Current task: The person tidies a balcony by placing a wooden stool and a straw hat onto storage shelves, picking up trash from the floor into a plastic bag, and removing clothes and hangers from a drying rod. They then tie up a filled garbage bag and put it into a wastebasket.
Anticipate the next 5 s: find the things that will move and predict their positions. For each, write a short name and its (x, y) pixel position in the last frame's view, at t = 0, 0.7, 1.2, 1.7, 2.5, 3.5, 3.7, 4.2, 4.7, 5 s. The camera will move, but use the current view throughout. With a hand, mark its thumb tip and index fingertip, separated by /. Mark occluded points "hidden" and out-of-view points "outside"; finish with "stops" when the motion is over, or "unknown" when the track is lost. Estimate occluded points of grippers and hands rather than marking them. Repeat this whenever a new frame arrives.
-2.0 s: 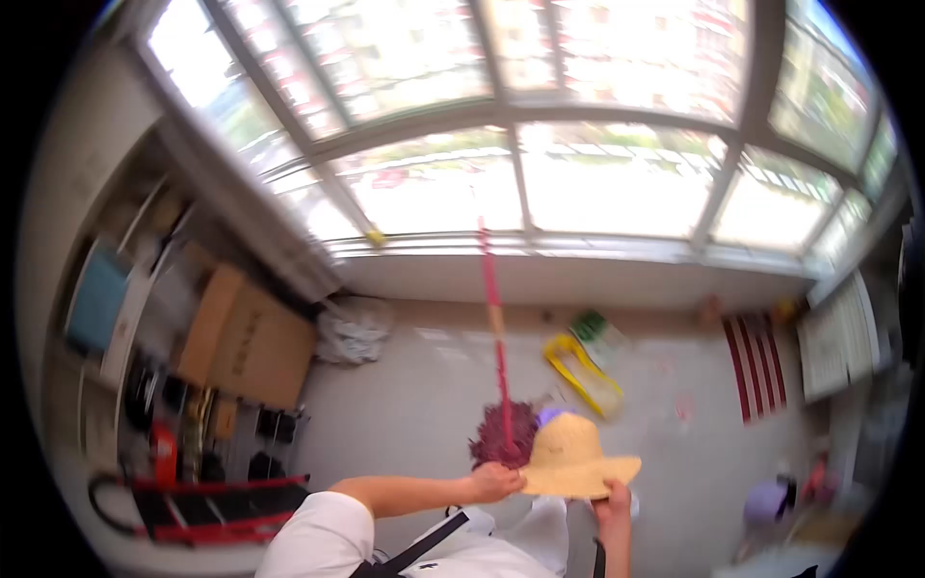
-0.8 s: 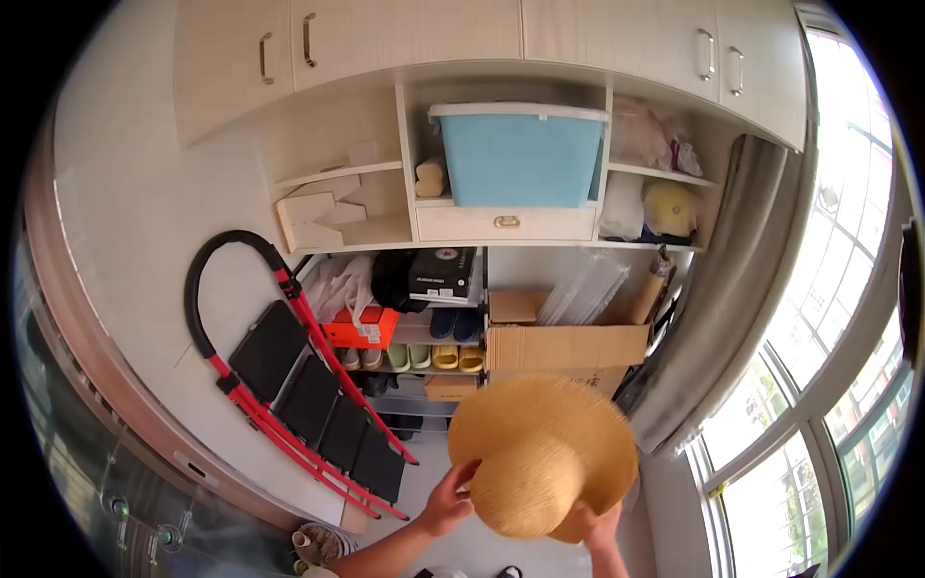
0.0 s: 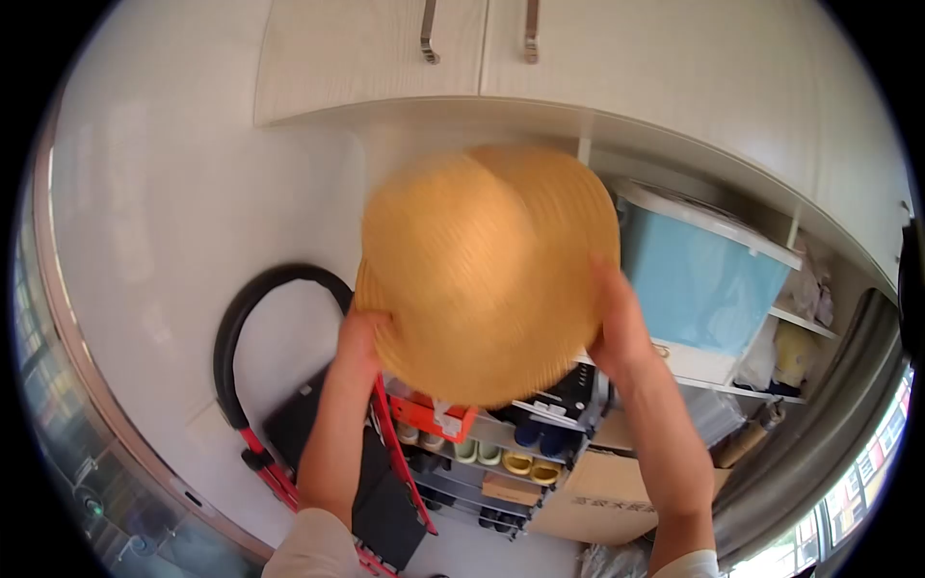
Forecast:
straw hat: (484, 272) (453, 181) (453, 191) hidden hidden hidden hidden hidden hidden hidden
left hand: (386, 320)/(384, 282) (408, 211)/(390, 200) (386, 240)/(382, 228) (559, 512)/(569, 501) outside unknown
right hand: (595, 263)/(582, 251) (519, 191)/(520, 187) (536, 410)/(546, 384) outside unknown

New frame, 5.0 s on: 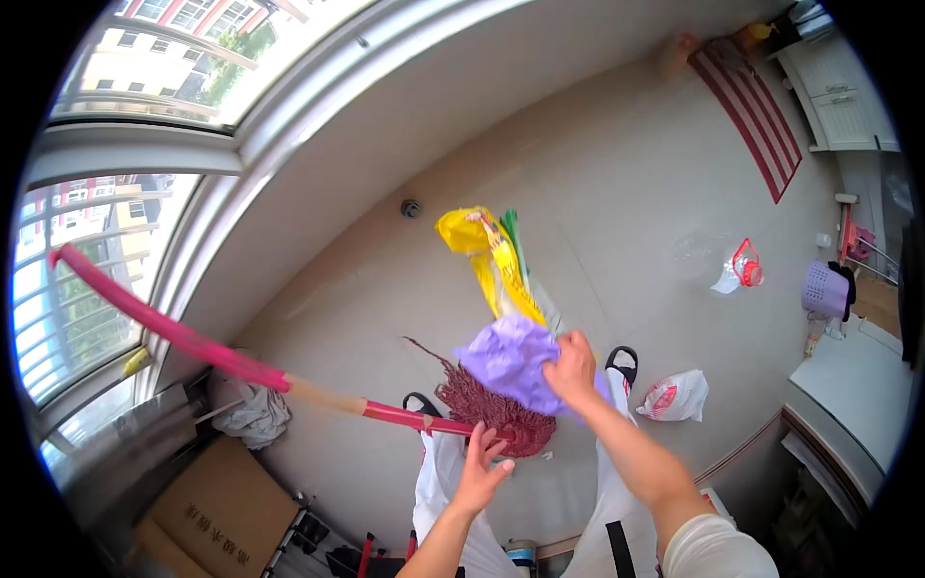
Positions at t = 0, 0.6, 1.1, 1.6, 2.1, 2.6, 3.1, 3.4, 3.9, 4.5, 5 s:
purple plastic mailer bag: (520, 361) (442, 520) (523, 530) (598, 534) (700, 532) (787, 558) hidden hidden (761, 450) (723, 424) (723, 424)
yellow and clear plastic bag: (488, 260) (423, 396) (539, 424) (646, 406) (811, 351) hidden hidden hidden (809, 80) (750, 279) (750, 279)
green and white plastic bag: (523, 267) (482, 443) (525, 442) (597, 446) (756, 395) (879, 298) hidden hidden (761, 184) (653, 352) (653, 352)
white plastic bag with red print: (673, 396) (673, 396) (672, 395) (673, 450) (753, 498) (836, 480) (854, 473) (862, 447) (787, 425) (668, 487) (668, 487)
left hand: (509, 460)/(484, 428) (486, 569)/(482, 541) (598, 519)/(593, 503) (686, 518)/(680, 505) (806, 537)/(807, 525) unknown
right hand: (549, 358)/(554, 343) outside (704, 423)/(716, 418) (740, 484)/(735, 480) unknown

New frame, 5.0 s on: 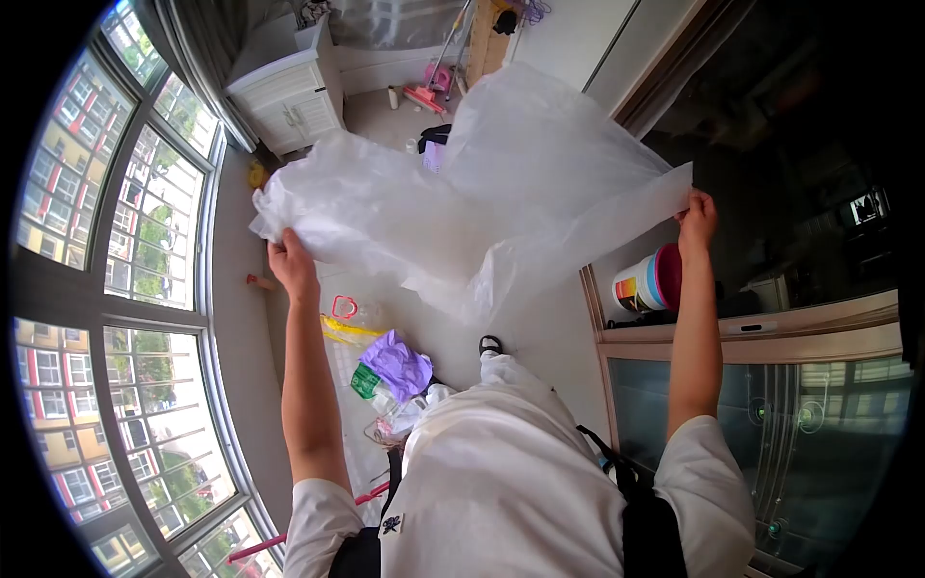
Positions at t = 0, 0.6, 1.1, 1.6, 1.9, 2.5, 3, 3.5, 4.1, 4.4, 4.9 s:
large translucent plastic bag: (477, 210) (453, 284) (387, 286) (422, 305) (448, 307) (567, 259) (593, 255) (511, 253) (485, 272) (455, 285) (413, 338)
left hand: (286, 232)/(290, 230) (260, 338)/(264, 334) (394, 363)/(389, 315) (310, 296)/(306, 290) (351, 268)/(346, 274) (371, 301)/(382, 303) (472, 287)/(461, 293) (510, 295)/(511, 300) (415, 334)/(415, 340) (409, 347)/(417, 347) (403, 408)/(404, 417)
right hand: (695, 194)/(690, 193) (667, 240)/(670, 237) (417, 334)/(403, 309) (540, 256)/(534, 251) (523, 256)/(524, 198) (763, 174)/(750, 166) (539, 271)/(541, 257) (511, 294)/(520, 298) (576, 225)/(574, 224) (518, 235)/(521, 240) (441, 306)/(444, 308)

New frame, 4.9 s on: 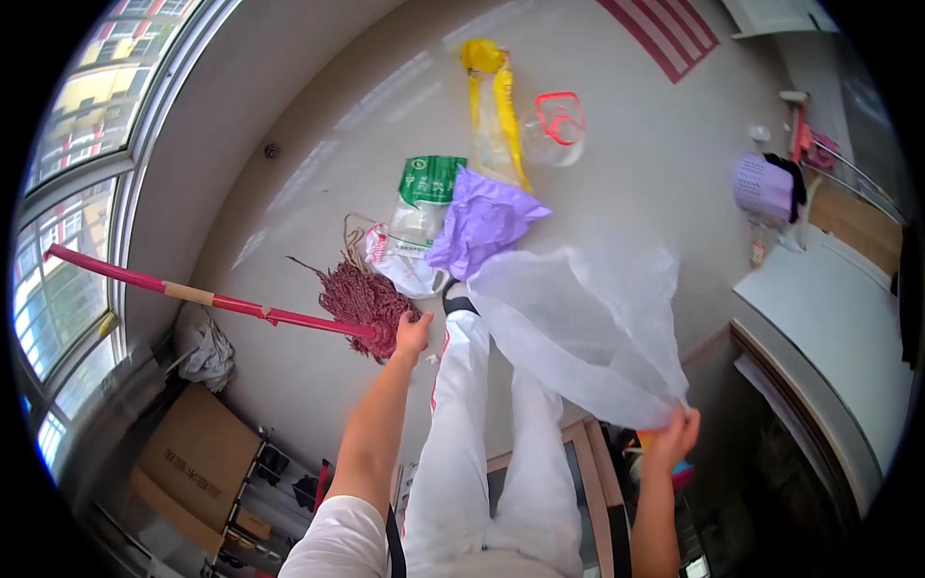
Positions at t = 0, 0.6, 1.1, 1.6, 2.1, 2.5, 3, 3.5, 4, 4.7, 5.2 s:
purple plastic mailer bag: (483, 223) (481, 228) (438, 259) (505, 278) (670, 425) (787, 496) (781, 317) (711, 292) (771, 255) (853, 362) (820, 351)
yellow and clear plastic bag: (494, 116) (494, 116) (494, 116) (494, 116) (494, 116) (494, 116) (494, 116) (500, 109) (782, 179) (809, 441) (793, 376)
green and white plastic bag: (425, 198) (433, 197) (388, 227) (431, 157) hidden hidden hidden hidden hidden hidden hidden
white plastic bag with red print: (400, 263) (405, 264) (390, 288) hidden hidden hidden hidden hidden hidden hidden hidden
large translucent plastic bag: (590, 329) (585, 286) (586, 295) (635, 347) (736, 493) (780, 463) (796, 342) (725, 277) (781, 275) (827, 349) (812, 370)
left hand: (431, 310)/(414, 307) (454, 248)/(428, 239) (424, 286)/(415, 287) (497, 314)/(507, 299) (681, 430)/(685, 412) (747, 499)/(762, 479) (692, 261)/(681, 243) (502, 169)/(488, 163) (716, 216)/(732, 196) (780, 399)/(767, 408) (765, 347)/(755, 343)
right hand: (682, 408)/(678, 412) (658, 343)/(655, 341) (650, 345)/(649, 349) (652, 413)/(650, 417) outside/(717, 577) (793, 532)/(794, 522) (835, 456)/(831, 452) (826, 334)/(821, 330) (825, 379)/(823, 368) (817, 449)/(815, 453) (831, 450)/(828, 446)

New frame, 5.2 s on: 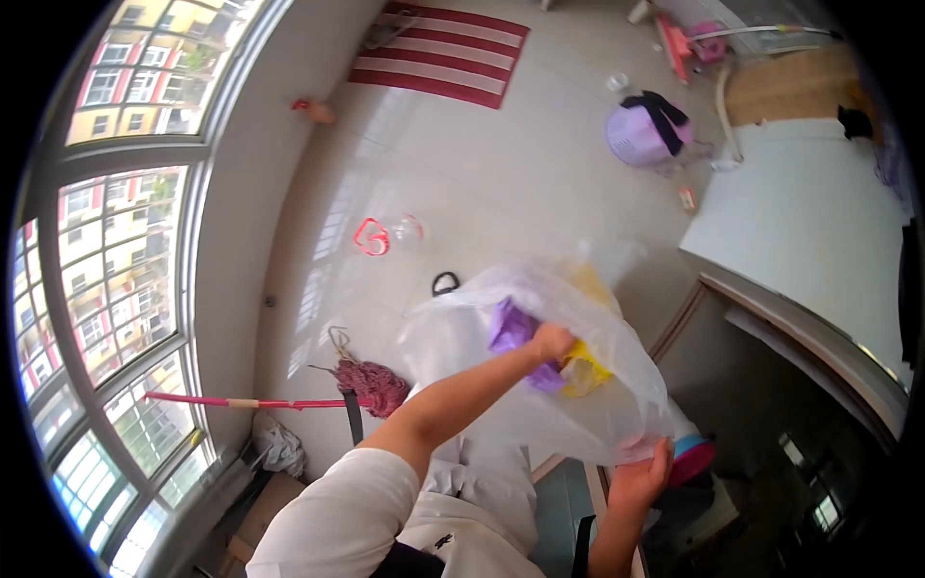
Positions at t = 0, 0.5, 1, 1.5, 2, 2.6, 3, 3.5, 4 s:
purple plastic mailer bag: (520, 344) (533, 271) (515, 275) (543, 348) hidden hidden hidden hidden hidden
yellow and clear plastic bag: (582, 361) (551, 280) (545, 297) (564, 285) hidden hidden hidden hidden hidden
green and white plastic bag: hidden hidden hidden hidden (537, 294) (438, 112) (418, 99) (401, 57) hidden
white plastic bag with red print: hidden hidden hidden hidden hidden (421, 102) (407, 94) (388, 52) hidden
large translucent plastic bag: (542, 361) (548, 287) (536, 293) (487, 355) (576, 304) (431, 109) (415, 98) (400, 55) (427, 13)
large clear bottle with red handle: (389, 233) (390, 235) (379, 221) (504, 319) (605, 319) (479, 131) hidden hidden hidden
peach bottle with red pump: (315, 111) (315, 111) (315, 111) (315, 111) (315, 111) (315, 111) (316, 109) (291, 84) (300, 18)
left hand: (575, 335)/(568, 334) (387, 247)/(371, 231) (295, 258)/(289, 229) (502, 362)/(507, 324) (422, 309)/(430, 288) (299, 113)/(292, 100) (303, 98)/(299, 94) (272, 60)/(267, 58) outside
right hand: (664, 443)/(657, 438) (613, 393)/(617, 387) (600, 372)/(588, 372) (615, 411)/(599, 402) (733, 433)/(724, 429) (451, 125)/(480, 137) (411, 111)/(416, 112) (417, 56)/(411, 68) (451, 29)/(438, 41)

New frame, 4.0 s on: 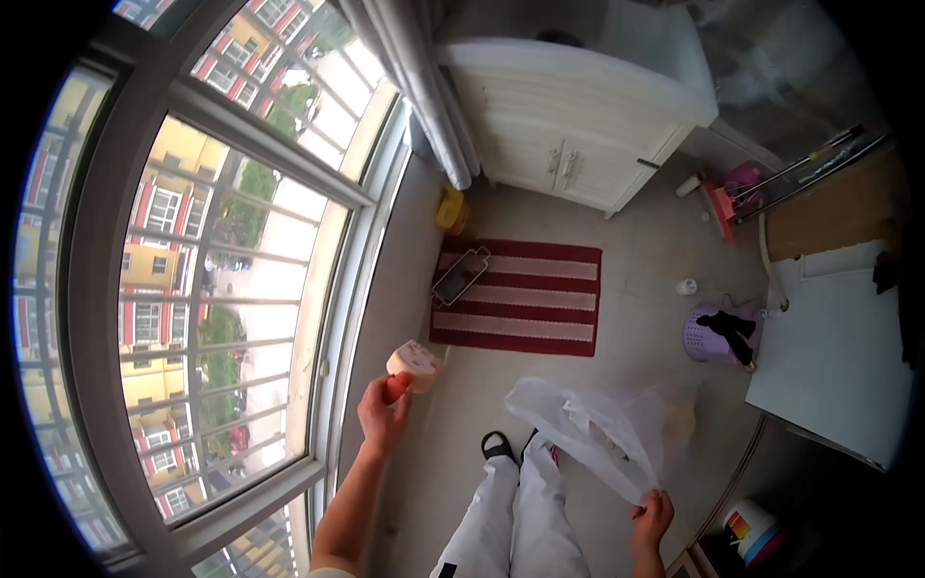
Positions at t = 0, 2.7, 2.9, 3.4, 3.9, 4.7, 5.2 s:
yellow and clear plastic bag: hidden (760, 311) (746, 316) (719, 329) (668, 332) (647, 332) hidden
large translucent plastic bag: (607, 426) (703, 318) (681, 332) (662, 347) (607, 350) (577, 351) (658, 402)
peach bottle with red pump: (412, 368) (638, 48) stops
wire rack with dark sponge: (460, 276) (460, 276) (460, 276) (460, 276) (460, 276) (472, 284) (545, 154)
left hand: (406, 387)/(392, 379) outside outside (499, 318)/(494, 314) (447, 333)/(442, 328) (474, 298)/(454, 266) (519, 194)/(494, 99)
right hand: (656, 491)/(647, 503) (712, 422)/(710, 425) (707, 430)/(700, 434) (716, 439)/(709, 454) (650, 443)/(644, 457) (585, 430)/(580, 437) (724, 478)/(717, 486)

